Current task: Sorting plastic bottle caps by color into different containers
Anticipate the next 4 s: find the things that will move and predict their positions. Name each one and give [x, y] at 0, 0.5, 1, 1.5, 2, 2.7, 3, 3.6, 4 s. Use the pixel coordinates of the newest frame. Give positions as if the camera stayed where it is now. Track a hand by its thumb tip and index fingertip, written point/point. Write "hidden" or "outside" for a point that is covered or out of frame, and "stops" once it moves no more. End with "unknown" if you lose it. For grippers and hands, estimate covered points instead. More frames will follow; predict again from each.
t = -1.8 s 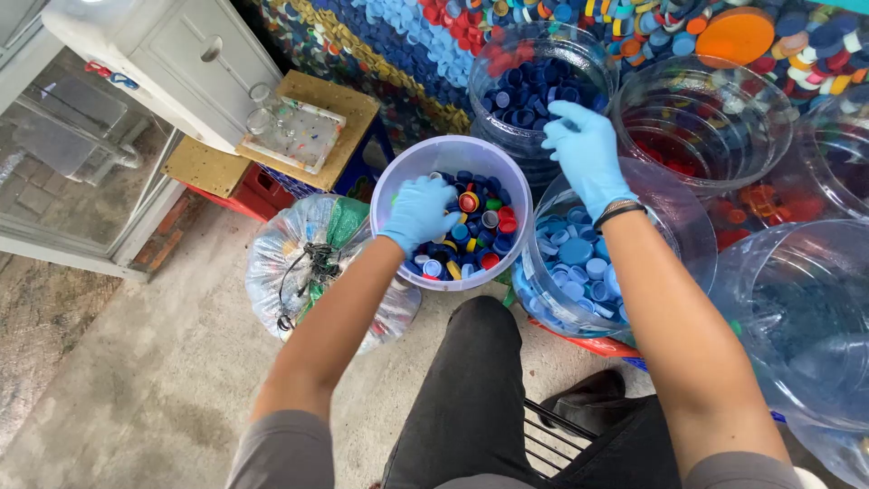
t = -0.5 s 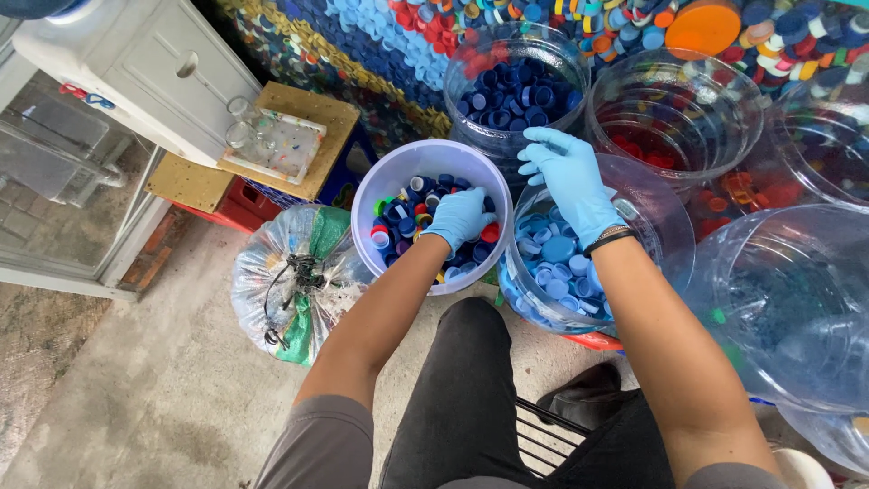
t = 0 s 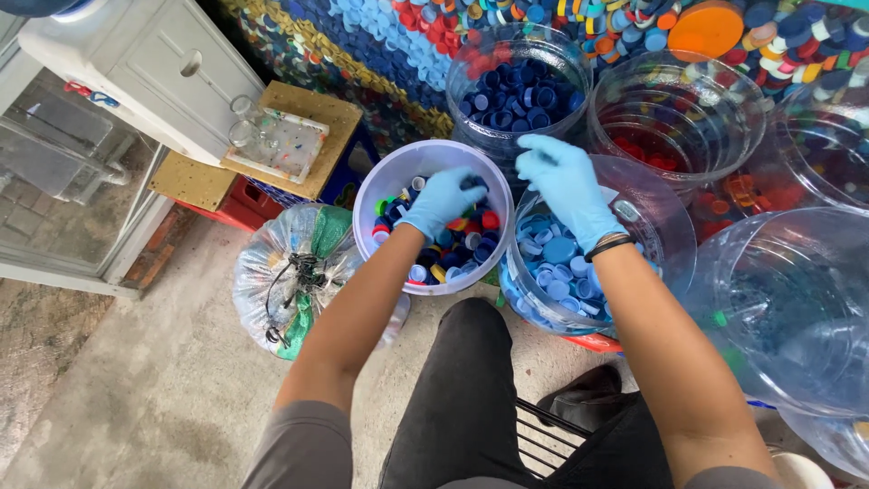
green bottle cap: hidden [452, 184] [425, 179] [441, 189] [433, 205] [646, 229] [834, 321] [648, 338] [648, 338]
bunch of dark blue caps: [471, 182] [469, 168] [445, 181] [465, 181] [513, 90] hidden hidden hidden hidden
left hand: [488, 191]/[480, 182] [481, 155]/[477, 143] [431, 133]/[436, 152] [434, 182]/[434, 185] [423, 202]/[425, 188] [426, 208]/[426, 193] [418, 247]/[410, 238] [428, 258]/[417, 252] [419, 241]/[415, 237]
right hand: [517, 158]/[522, 136] [452, 195]/[455, 140] [427, 197]/[429, 161] [467, 194]/[465, 182] [507, 106]/[510, 73] [632, 248]/[637, 204] [817, 337]/[844, 301] [849, 353]/outside [800, 393]/[816, 361]

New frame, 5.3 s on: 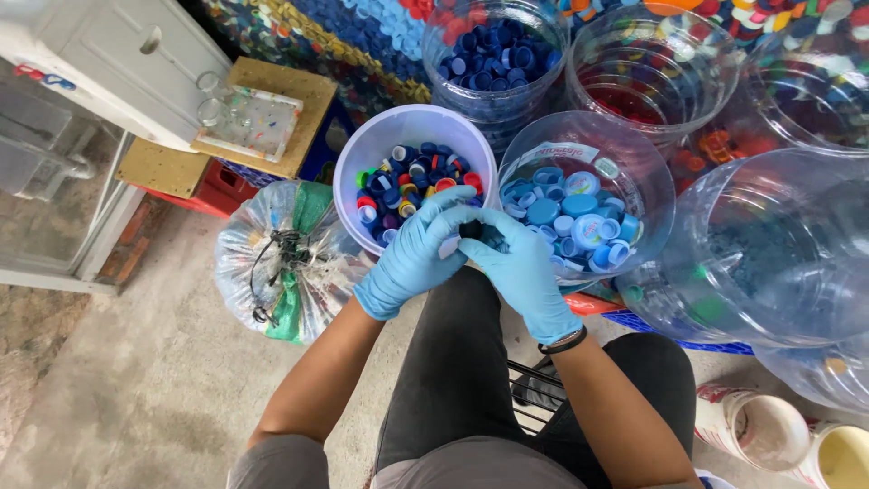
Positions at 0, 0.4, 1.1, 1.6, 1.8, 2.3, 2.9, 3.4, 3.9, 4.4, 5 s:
bunch of dark navy caps: [470, 228] [468, 215] [453, 200] [421, 165] [437, 160] hidden hidden hidden hidden hidden hidden
bunch of dark blue caps: hidden hidden hidden hidden hidden hidden hidden [422, 177] [439, 148] [480, 121] hidden
left hand: [468, 243]/[480, 207] [409, 198]/[417, 177] [415, 225]/[421, 205] [442, 175]/[429, 145] [444, 172]/[424, 128] [421, 194]/[428, 171] [421, 191]/[421, 188] [424, 188]/[422, 175] [455, 165]/[455, 130] [447, 146]/[436, 88] [406, 175]/[399, 172]
right hand: [474, 234]/[479, 203] [455, 225]/[455, 199] [443, 203]/[434, 178] [417, 139]/[422, 141] [425, 132]/[425, 125] [530, 11]/[538, 34] [470, 83]/[469, 74] [469, 109]/[472, 102] [440, 131]/[446, 120] [465, 100]/[468, 93] [496, 52]/[498, 44]

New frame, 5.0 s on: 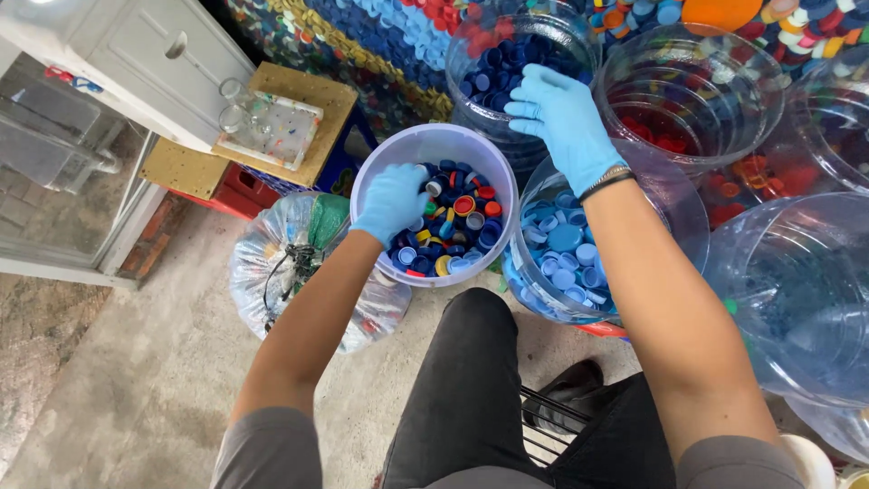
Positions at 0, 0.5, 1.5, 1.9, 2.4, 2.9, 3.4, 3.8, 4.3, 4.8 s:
bunch of dark blue caps: hidden hidden hidden hidden [441, 186] [434, 174] [432, 167] [483, 112] hidden hidden
golden yellow bottle cap: hidden hidden hidden hidden hidden [426, 180] [417, 183] [403, 188] [459, 202] [449, 206]
left hand: [425, 193]/[418, 189] [451, 207]/[459, 200] [455, 215]/[471, 197] [452, 216]/[474, 193] [443, 199]/[447, 178] [436, 177]/[440, 150] [424, 183]/[427, 130] [401, 189]/[415, 165] [447, 217]/[474, 191] [456, 204]/[457, 192]
right hand: [526, 78]/[527, 67] [519, 121]/[511, 109] [515, 129]/[507, 124] [486, 153]/[485, 139] [442, 166]/[446, 165] [399, 165]/[420, 157] [431, 130]/[421, 148] [475, 85]/[477, 90] [539, 45]/[543, 50] [507, 118]/[502, 108]

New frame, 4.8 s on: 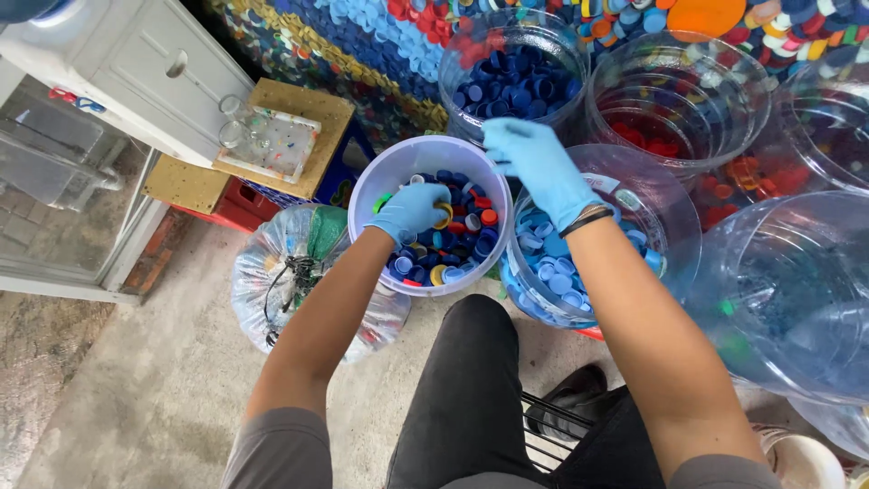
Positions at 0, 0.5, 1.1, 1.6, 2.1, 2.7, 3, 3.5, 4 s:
golden yellow bottle cap: [443, 215] [479, 149] [601, 204] [706, 240] outside outside stops
left hand: [448, 212]/[449, 200] [476, 145]/[469, 139] [448, 232]/[438, 207] [448, 260]/[437, 232] [452, 273]/[451, 252] [428, 246]/[435, 241] [431, 237]/[439, 231] [422, 224]/[431, 211] [424, 214]/[427, 198]
right hand: [491, 128]/[487, 118] [474, 137]/[471, 128] [603, 191]/[594, 176] [721, 227]/[704, 209] outside outside outside [836, 342]/[806, 308] [416, 229]/[418, 196]

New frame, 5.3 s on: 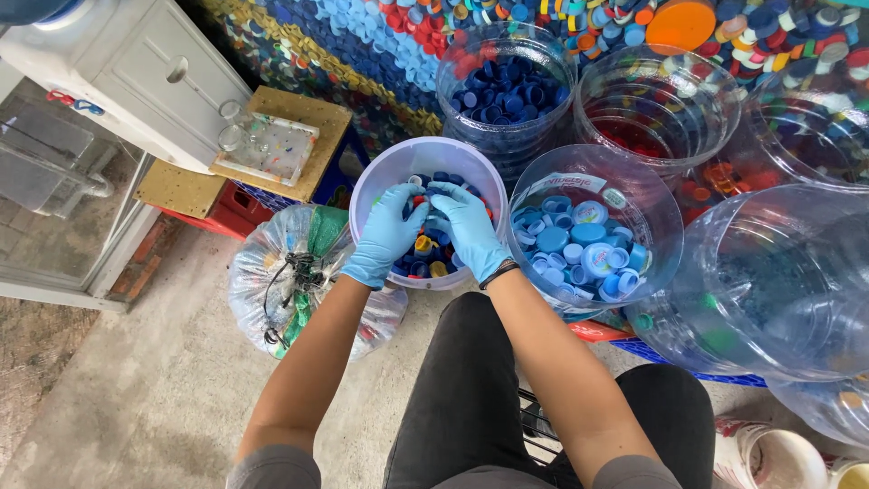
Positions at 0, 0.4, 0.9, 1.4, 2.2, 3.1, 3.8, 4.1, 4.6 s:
dark blue bottle cap: hidden hidden [434, 196] [432, 195] [423, 197] [510, 100] hidden hidden hidden
bunch of white and grey caps: hidden hidden hidden hidden [414, 180] [414, 180] [438, 193] [453, 172] [467, 190]
left hand: [426, 204]/[422, 191] [427, 207]/[419, 193] [410, 203]/[411, 189] [424, 207]/[420, 189] [399, 191]/[410, 170] [421, 204]/[423, 196] [440, 191]/[442, 190] [452, 174]/[454, 171] [428, 194]/[417, 184]
right hand: [426, 191]/[429, 180] [425, 195]/[428, 184] [421, 197]/[427, 183] [426, 199]/[432, 180] [417, 204]/[424, 175] [503, 111]/[501, 95] [461, 164]/[458, 145] [440, 179]/[445, 152] [451, 201]/[465, 182]

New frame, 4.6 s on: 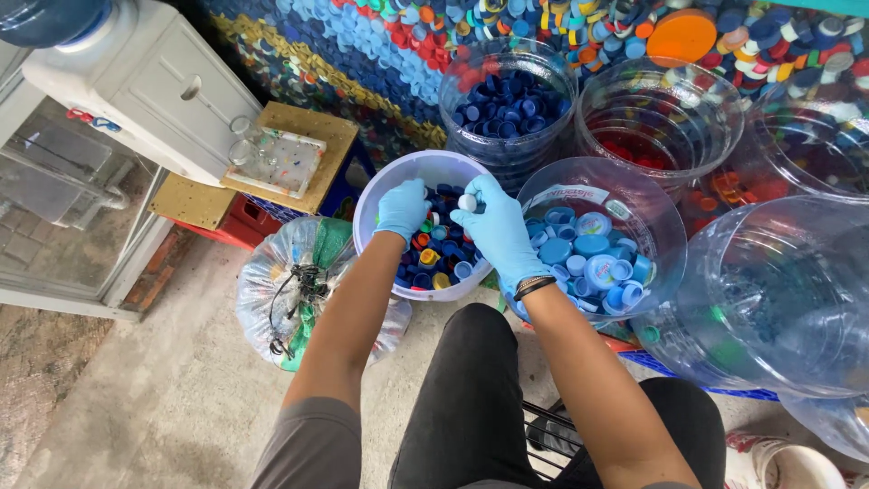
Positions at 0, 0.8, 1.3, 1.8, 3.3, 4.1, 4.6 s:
bunch of white and grey caps: [467, 202] [469, 180] [460, 188] hidden hidden [516, 212] outside
left hand: [431, 205]/[420, 195] [416, 191]/[416, 186] [433, 224]/[434, 220] [443, 218]/[441, 217] [439, 220]/[434, 217] [512, 246]/[526, 184] [477, 228]/[469, 188]
right hand: [451, 213]/[465, 195] [442, 181]/[454, 175] [445, 191]/[444, 182] [464, 189]/[463, 185] [498, 218]/[491, 205] [535, 179]/[514, 183] outside

